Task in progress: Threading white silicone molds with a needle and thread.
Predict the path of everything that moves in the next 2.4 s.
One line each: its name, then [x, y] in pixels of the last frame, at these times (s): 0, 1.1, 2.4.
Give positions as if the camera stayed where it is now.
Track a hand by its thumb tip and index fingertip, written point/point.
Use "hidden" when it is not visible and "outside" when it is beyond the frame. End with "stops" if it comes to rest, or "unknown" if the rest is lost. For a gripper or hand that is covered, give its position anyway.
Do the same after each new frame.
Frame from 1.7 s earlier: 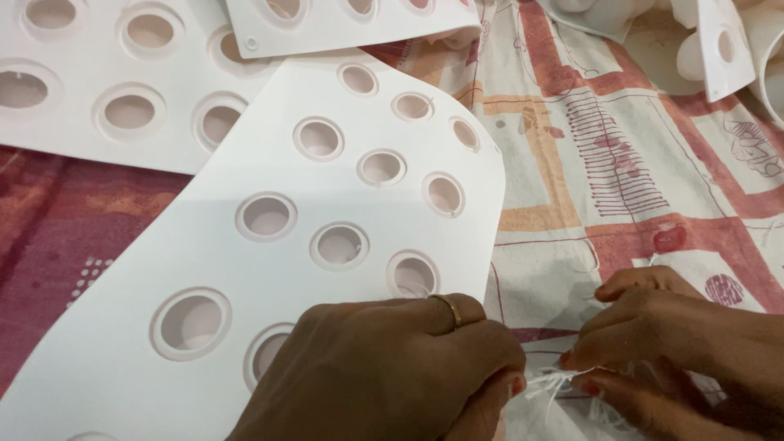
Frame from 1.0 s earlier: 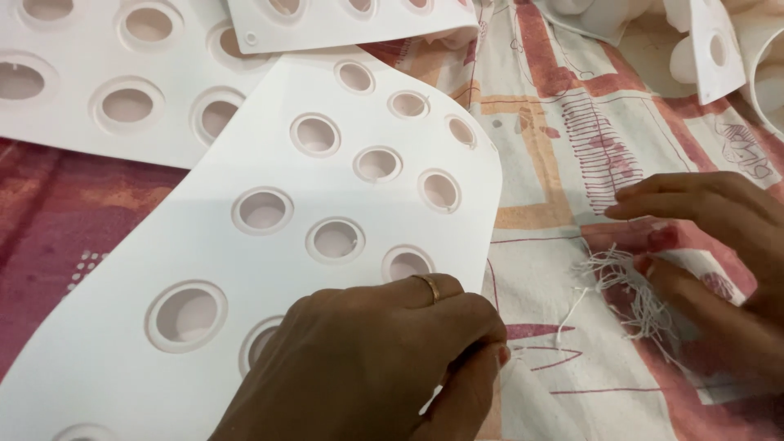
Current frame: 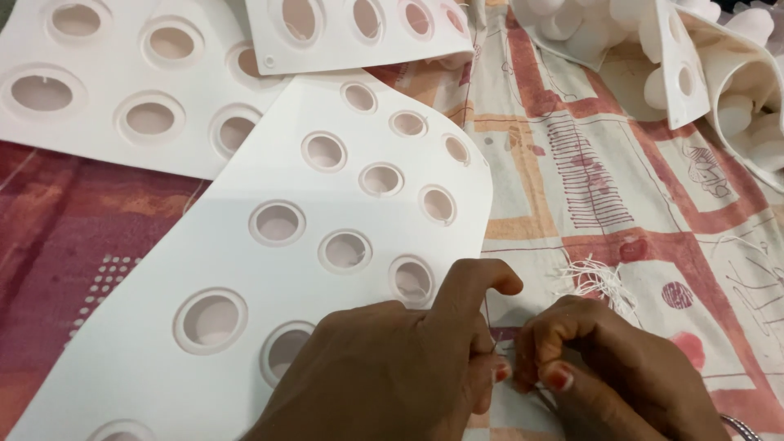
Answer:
long metal needle: hidden [536, 356] [531, 376]
short white thread: [512, 349] [543, 356] [533, 373]
left hand: [491, 371]/[489, 293] [518, 395]/[495, 371] [529, 409]/[495, 378]
right hand: [550, 374]/[545, 354] [564, 354]/[547, 346] [545, 364]/[530, 362]

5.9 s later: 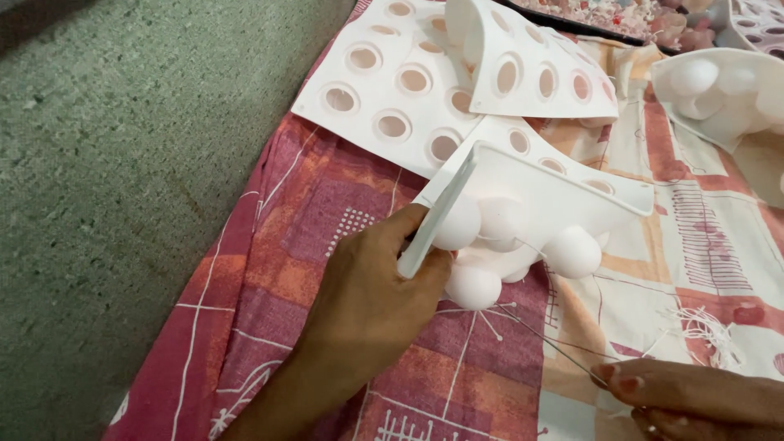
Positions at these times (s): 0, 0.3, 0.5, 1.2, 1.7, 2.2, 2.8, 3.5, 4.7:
white silicone mold: [514, 211] [517, 211] [518, 213] [523, 245] [524, 257] [520, 263] [534, 285] stops
long metal needle: hidden [545, 343] [523, 332] [502, 311] [477, 284] [495, 333] [701, 327] [595, 348] [600, 357]
short white thread: hidden hidden hidden hidden hidden [501, 355] [521, 361] stops
left hand: [448, 256]/[446, 228] [446, 258]/[449, 230] [448, 257]/[453, 233] [480, 314]/[484, 266] [490, 395]/[502, 357] [497, 427]/[500, 417] [513, 425]/[509, 410] [474, 380]/[500, 362] [504, 349]/[487, 352]

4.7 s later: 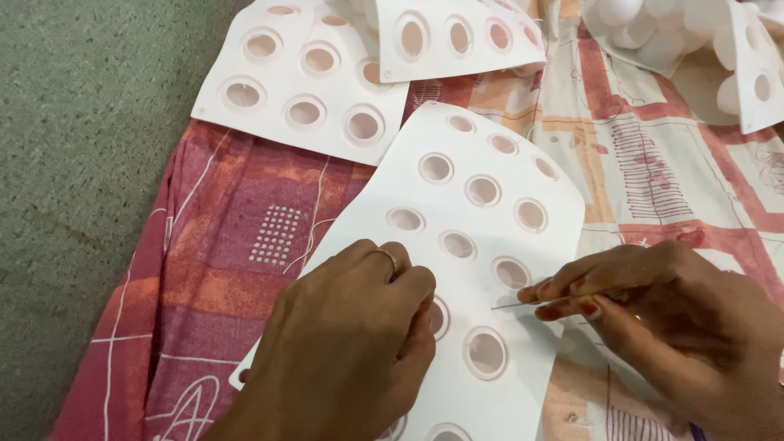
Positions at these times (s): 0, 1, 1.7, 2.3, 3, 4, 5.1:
white silicone mold: [457, 245] [450, 249] [462, 256] [474, 262] [428, 207] [441, 201] [445, 198]
long metal needle: [533, 304] hidden hidden hidden [564, 73] [602, 90] hidden
left hand: [429, 314]/[410, 320] [358, 240]/[328, 198] [369, 238]/[331, 192] [401, 199]/[403, 180] [275, 338]/[291, 310] [314, 381]/[290, 329] [476, 394]/[481, 376]
right hand: [600, 301]/[588, 291] [632, 192]/[621, 201] [607, 189]/[597, 200] [614, 157]/[590, 165] [585, 91]/[598, 70] [619, 117]/[619, 100] [565, 354]/[557, 365]

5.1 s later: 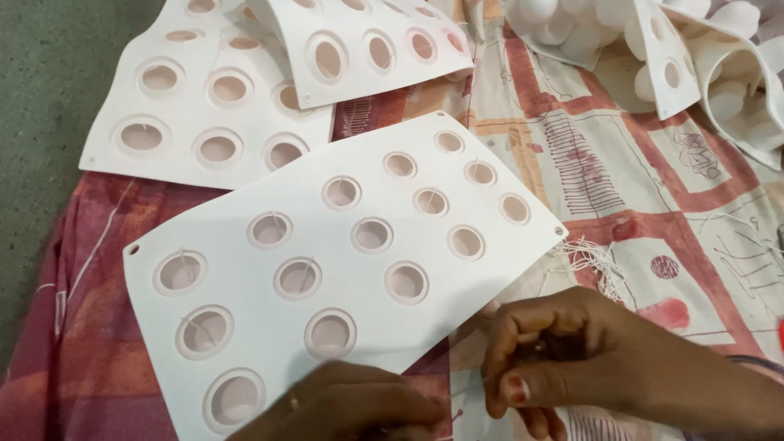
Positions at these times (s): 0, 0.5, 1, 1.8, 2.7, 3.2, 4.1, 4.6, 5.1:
bunch of white threads: [593, 261] [596, 261] [572, 357] [492, 387] [526, 374] [502, 384] [588, 293] [585, 266] [585, 266]
short white thread: hidden hidden hidden hidden hidden hidden [453, 398] [463, 411] [451, 348]
left hand: [423, 433]/[428, 412] [298, 361]/[331, 363] [362, 372]/[370, 385] [462, 425]/[435, 389] [429, 405]/[429, 395] [466, 423]/[446, 392] [421, 385]/[415, 380] [424, 387]/[420, 381] [442, 363]/[433, 360]
right hand: [505, 380]/[500, 390] [583, 293]/[579, 240] [604, 361]/[583, 337] [508, 393]/[506, 376] [541, 381]/[531, 362] [522, 389]/[514, 375] [584, 282]/[575, 249] [498, 417]/[477, 336] [474, 368]/[467, 333]

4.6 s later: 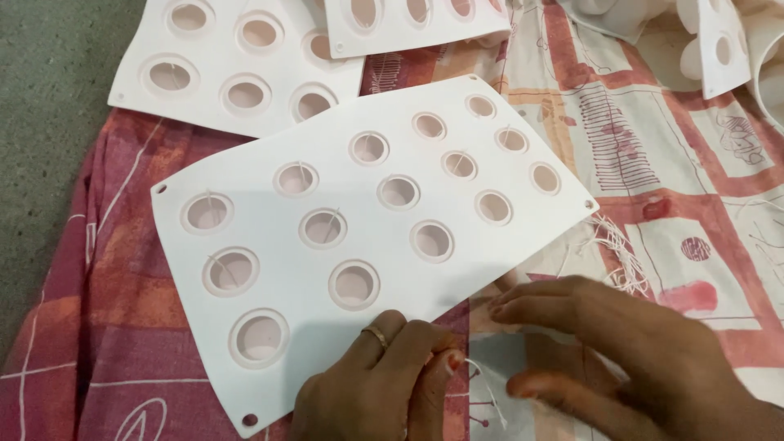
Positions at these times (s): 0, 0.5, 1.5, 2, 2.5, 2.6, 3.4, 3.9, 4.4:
long metal needle: hidden hidden hidden hidden [478, 217] [477, 215] [475, 218] [463, 236] [478, 222]
short white thread: [485, 382] [483, 317] [493, 197] [483, 220] [478, 230] [477, 229] [477, 229] [477, 218] [483, 217]
left hand: [446, 356]/[442, 350] [475, 330]/[464, 328] [446, 216]/[469, 180] [467, 216]/[458, 207] [466, 218]/[456, 213] [465, 219]/[457, 212] [466, 223]/[459, 216] [452, 237]/[464, 216] [454, 232]/[458, 229]
right hand: [525, 390]/[507, 307] [505, 338]/[499, 302] [522, 212]/[505, 232] [511, 221]/[496, 243] [499, 236]/[485, 230] [499, 234]/[488, 228] [502, 228]/[484, 209] [502, 224]/[497, 200] [501, 224]/[497, 203]

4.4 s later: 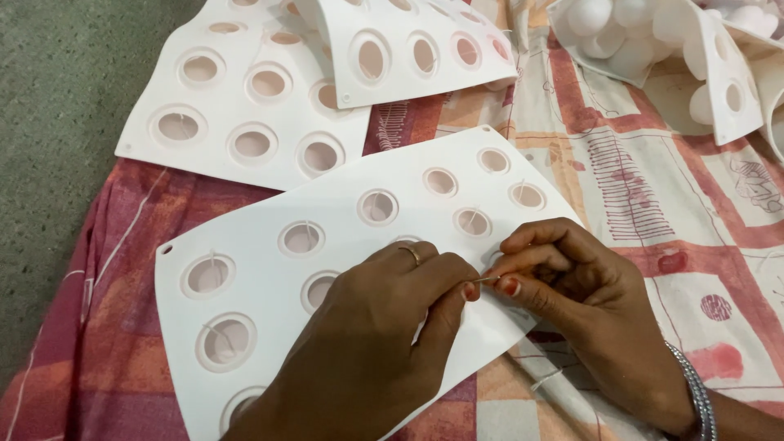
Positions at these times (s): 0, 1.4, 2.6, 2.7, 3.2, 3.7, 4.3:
long metal needle: [485, 281] [484, 281] [484, 281] [482, 281] [476, 282] [476, 281] [480, 248]
short white thread: [490, 276] [487, 280] [501, 277] [500, 276] [482, 278] [495, 285] [547, 263]
left hand: [459, 297]/[464, 294] [442, 306]/[463, 288] [444, 305]/[460, 287] [444, 305]/[459, 287] [436, 308]/[459, 287] [441, 306]/[453, 290] [353, 292]/[365, 247]
right hand: [510, 279]/[505, 255] [510, 281]/[508, 255] [509, 284]/[503, 256] [508, 285]/[499, 259] [505, 289]/[492, 272] [504, 296]/[498, 266] [561, 260]/[557, 251]

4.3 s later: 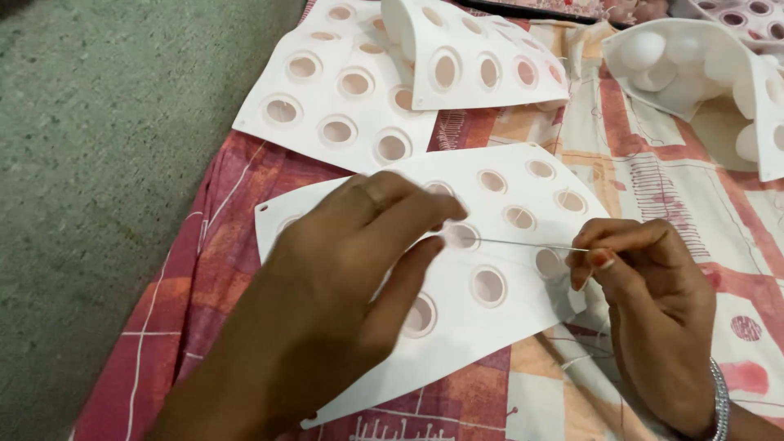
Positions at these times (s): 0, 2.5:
white silicone mold: [456, 239] [466, 226]
left hand: [434, 253]/[446, 218] [436, 225]/[427, 231]

